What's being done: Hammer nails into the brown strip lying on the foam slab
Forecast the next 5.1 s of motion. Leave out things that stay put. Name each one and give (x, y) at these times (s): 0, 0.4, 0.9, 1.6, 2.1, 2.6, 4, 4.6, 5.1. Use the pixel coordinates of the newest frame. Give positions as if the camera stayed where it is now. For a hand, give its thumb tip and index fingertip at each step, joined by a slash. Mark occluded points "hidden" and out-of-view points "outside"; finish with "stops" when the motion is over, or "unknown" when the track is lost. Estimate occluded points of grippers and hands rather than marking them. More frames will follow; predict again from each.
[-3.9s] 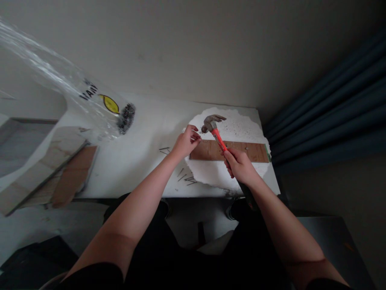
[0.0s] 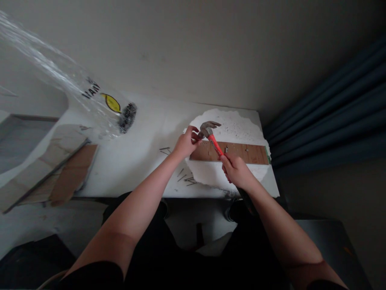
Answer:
left hand: (200, 143)/(198, 133) (201, 143)/(198, 133) (199, 143)/(198, 132) (191, 137)/(194, 131) (191, 138)/(193, 132) (193, 141)/(196, 138) (200, 143)/(199, 144) stops

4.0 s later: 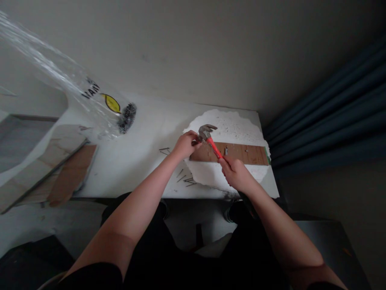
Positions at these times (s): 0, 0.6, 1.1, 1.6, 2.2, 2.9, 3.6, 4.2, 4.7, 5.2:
left hand: (200, 144)/(199, 144) (200, 144)/(199, 145) (200, 145)/(199, 145) (200, 145)/(199, 145) (200, 145)/(199, 145) (201, 145)/(199, 146) (193, 140)/(197, 137) (191, 139)/(197, 137) (201, 145)/(199, 141) (203, 144)/(199, 144)

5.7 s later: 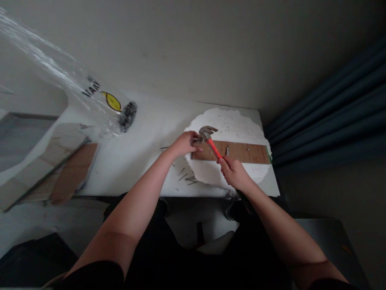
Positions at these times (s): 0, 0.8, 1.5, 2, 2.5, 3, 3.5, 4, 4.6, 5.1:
claw hammer with red and black handle: (217, 152) (237, 147) (235, 148) (234, 148) (234, 148) (230, 147) stops
small metal nail: hidden hidden hidden (174, 138) (191, 131) (200, 137) (201, 139) stops
left hand: (200, 150)/(200, 140) (175, 139)/(177, 136) (172, 160)/(172, 157) (176, 144)/(177, 141) (192, 131)/(193, 130) (202, 138)/(200, 137) (202, 140)/(203, 139) stops
right hand: (217, 159)/(216, 166) (224, 157)/(229, 162) (224, 155)/(232, 163) (224, 155)/(231, 162) (223, 154)/(230, 160) (226, 153)/(229, 161) (225, 155)/(230, 163) (224, 156)/(229, 163) (223, 156)/(228, 163) (227, 154)/(226, 161)

